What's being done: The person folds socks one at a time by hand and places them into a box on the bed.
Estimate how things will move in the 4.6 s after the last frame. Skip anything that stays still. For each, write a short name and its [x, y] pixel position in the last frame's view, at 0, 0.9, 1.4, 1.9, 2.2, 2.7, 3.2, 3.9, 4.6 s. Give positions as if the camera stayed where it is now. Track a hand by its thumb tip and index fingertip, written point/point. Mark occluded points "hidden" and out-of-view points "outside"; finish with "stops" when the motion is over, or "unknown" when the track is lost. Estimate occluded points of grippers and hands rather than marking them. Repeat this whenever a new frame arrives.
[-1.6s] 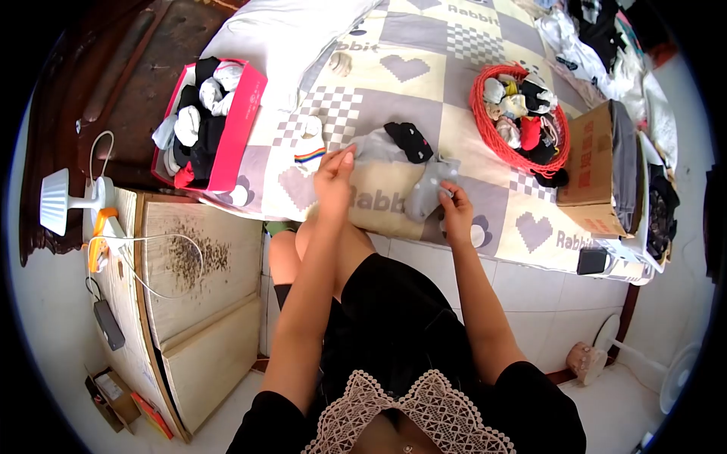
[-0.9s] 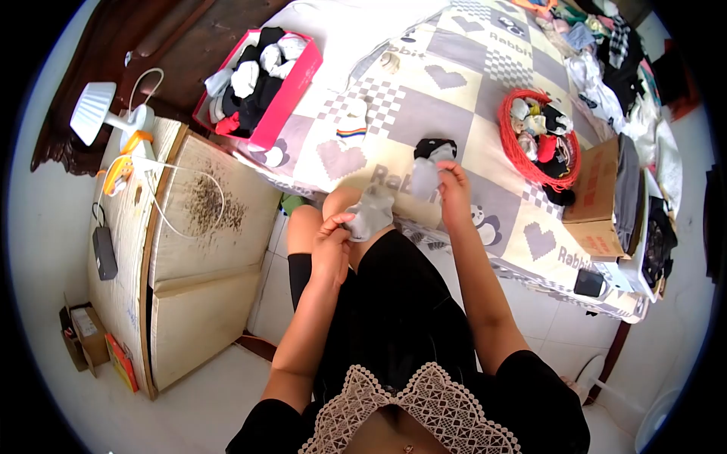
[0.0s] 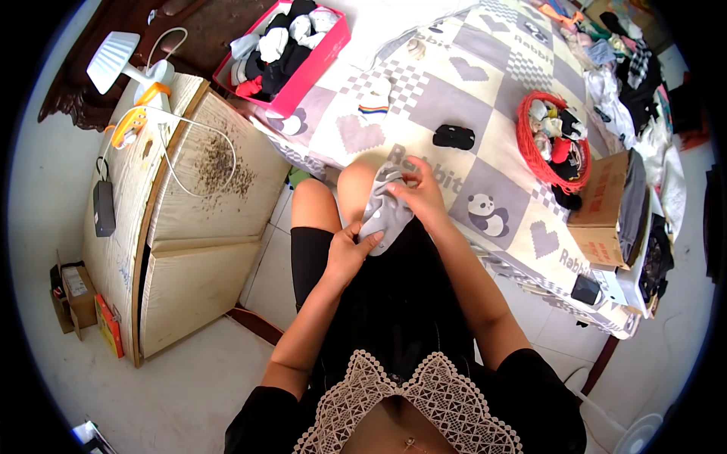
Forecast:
gray polka-dot sock: [386, 208] [376, 219] [380, 208] [365, 214] [373, 215] [374, 213] [377, 210] [373, 212] [374, 195]
left hand: [380, 235]/[378, 234] [365, 243]/[357, 246] [359, 234]/[355, 240] [358, 234]/[354, 241] [368, 245]/[357, 243] [372, 249]/[356, 226] [373, 251]/[367, 241] [376, 246]/[375, 238] [373, 228]/[385, 221]
right hand: [395, 180]/[409, 163] [378, 188]/[384, 169] [382, 171]/[391, 164] [373, 201]/[372, 174] [382, 197]/[380, 172] [384, 161]/[384, 163] [381, 153]/[378, 159] [365, 171]/[375, 161] [396, 245]/[381, 232]

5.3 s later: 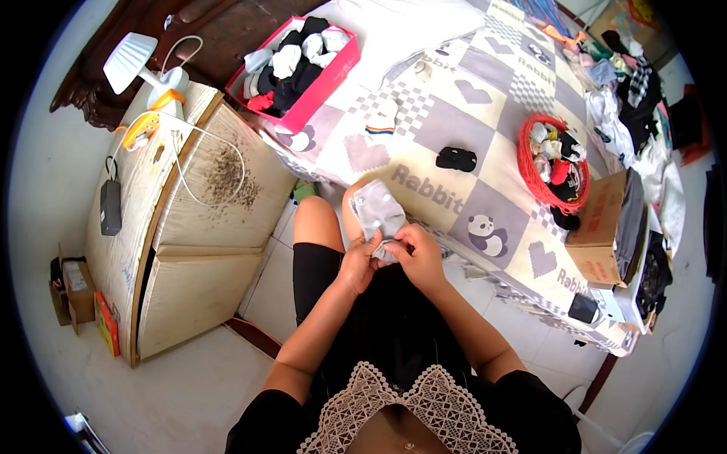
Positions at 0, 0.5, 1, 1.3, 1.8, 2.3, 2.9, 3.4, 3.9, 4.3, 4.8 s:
gray polka-dot sock: [378, 213] [376, 214] [377, 217] [372, 219] [373, 226] [370, 221] [389, 239] [387, 231] [384, 224] [381, 231] [387, 227]
left hand: [379, 231]/[386, 229] [384, 241]/[393, 232] [379, 245]/[390, 235] [378, 235]/[388, 231] [376, 240]/[386, 232] [375, 233]/[385, 227] [382, 252]/[389, 231] [383, 241]/[383, 224] [380, 239]/[376, 225] [370, 237]/[371, 228] [371, 239]/[375, 221]
right hand: [389, 244]/[396, 242] [393, 255]/[392, 243] [386, 243]/[390, 238] [385, 250]/[386, 236] [389, 247]/[395, 237] [391, 246]/[396, 224] [393, 245]/[397, 235] [393, 231]/[394, 220] [384, 233]/[384, 215] [384, 234]/[387, 219] [380, 237]/[390, 210]

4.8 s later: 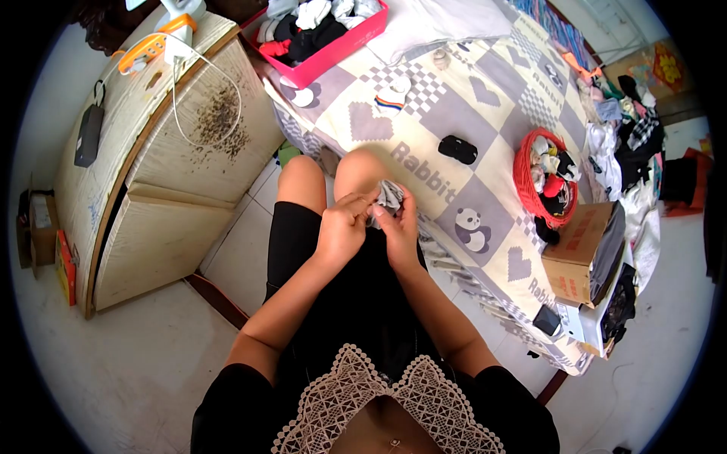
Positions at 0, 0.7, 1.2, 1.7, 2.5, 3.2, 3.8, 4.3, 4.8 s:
gray polka-dot sock: [387, 199] [375, 208] [397, 203] [389, 211] [380, 198] [348, 148] [377, 135] [296, 27] [307, 27]
left hand: [368, 209]/[377, 191] [359, 207]/[362, 191] [398, 223]/[387, 199] [381, 203]/[372, 200] [376, 206]/[370, 189] [319, 145]/[350, 159] [374, 157]/[366, 137] [286, 42]/[288, 23] [318, 60]/[317, 36]
right hand: [378, 208]/[392, 183] [383, 203]/[388, 188] [410, 199]/[403, 184] [404, 200]/[389, 188] [398, 201]/[387, 185] [403, 164]/[396, 165] [388, 146]/[381, 138] [403, 162]/[396, 157] [467, 155]/[474, 141]

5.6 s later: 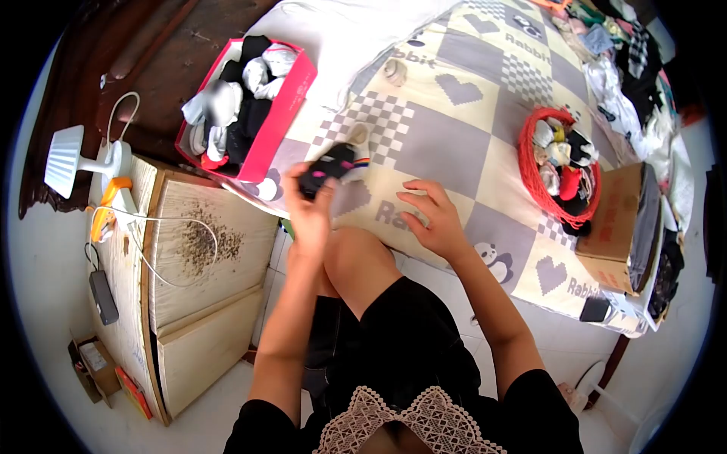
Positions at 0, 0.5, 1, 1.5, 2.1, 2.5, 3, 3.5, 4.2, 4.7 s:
black sock bundle with pink marks: [326, 169] [224, 130] [230, 135] [232, 134] [226, 132] hidden hidden hidden hidden hidden
white sock with rainbow cuff: [358, 145] [351, 151] [383, 83] [395, 94] [395, 94] [395, 94] [398, 96] [457, 178] [470, 199] [470, 199]
beige rolled sock bundle: [394, 72] [394, 72] [406, 66] [419, 61] [464, 107] [554, 155] [546, 159] stops
plain black sock: [578, 228] [578, 228] [578, 228] [578, 228] [578, 228] [578, 228] [578, 228] [581, 230] [536, 257] [505, 248]
left hand: [327, 181]/[305, 163] [247, 146]/[243, 135] [244, 148]/[246, 138] [246, 149]/[247, 138] [247, 149]/[243, 135] [374, 141]/[382, 116] [397, 123]/[403, 102] [449, 191]/[451, 186] [501, 257]/[500, 258] [496, 253]/[500, 248]
right hand: [408, 217]/[403, 196] [360, 165]/[354, 150] [385, 92]/[382, 81] [415, 62]/[410, 53] [453, 131]/[462, 115] [547, 180]/[554, 169] [542, 190]/[551, 180] [561, 235]/[561, 231] [556, 268]/[554, 258] [529, 257]/[536, 240]

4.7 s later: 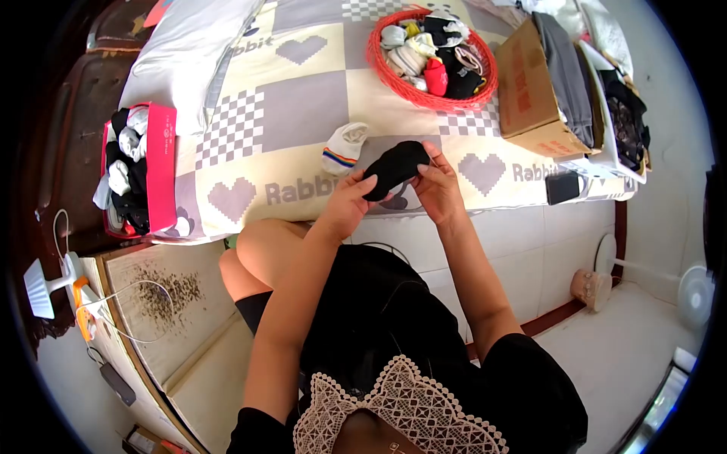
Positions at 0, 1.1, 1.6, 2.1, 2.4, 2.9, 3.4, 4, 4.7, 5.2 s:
white sock with rainbow cuff: [344, 146] [344, 146] [344, 146] [344, 146] [344, 146] [344, 146] [344, 146] [335, 174] [392, 341] [427, 340]
white sock with rainbow cuff: [452, 246] [452, 246] [452, 246] [453, 249] [453, 250] [454, 253] [460, 239] [454, 262] [412, 338] [445, 334]
plain black sock: [394, 168] [378, 176] stops
left hand: [377, 178]/[386, 171] [319, 185]/[331, 169] [320, 184]/[333, 169] [372, 170]/[346, 156] [371, 165]/[347, 155] [360, 171]/[346, 157] [372, 167]/[352, 156] [329, 181]/[329, 169] [387, 349]/[395, 340] [411, 354]/[416, 344]
right hand: [421, 165]/[422, 143] [415, 181]/[417, 163] [418, 183]/[417, 166] [419, 186]/[419, 173] [461, 242]/[461, 235] [444, 254]/[447, 251] [464, 239]/[466, 236] [479, 261]/[470, 254] [431, 347]/[426, 314] [450, 332]/[444, 312]

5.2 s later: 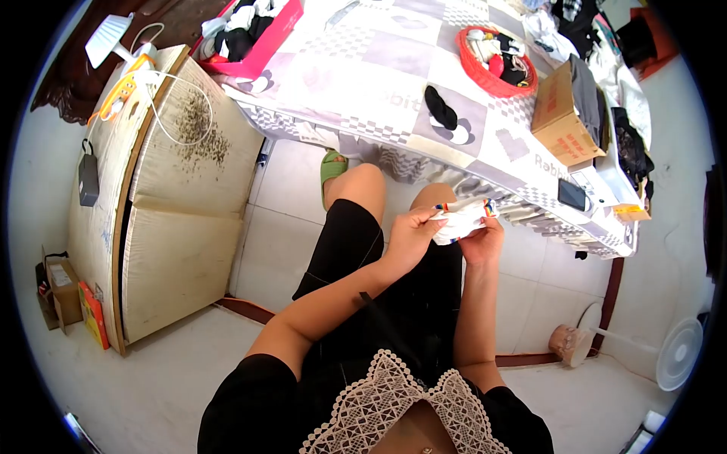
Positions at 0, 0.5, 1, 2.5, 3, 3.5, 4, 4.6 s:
white sock with rainbow cuff: [457, 218] [444, 214] [445, 219] [423, 197] [427, 203] [453, 205] [441, 219] [452, 221]
white sock with rainbow cuff: [475, 215] [466, 215] [479, 225] [423, 219] [443, 218] hidden hidden hidden
left hand: [442, 219]/[447, 214] [422, 196]/[437, 199] [430, 215]/[429, 203] [418, 198]/[407, 191] [425, 204]/[418, 195] [439, 220]/[438, 201] [444, 230]/[444, 204] [451, 225]/[455, 206]
right hand: [480, 213]/[475, 198] [493, 208]/[464, 195] [503, 221]/[488, 209] [415, 251]/[416, 243] [457, 210]/[454, 211] [458, 205]/[458, 199] [456, 215]/[459, 197] [470, 220]/[467, 217]

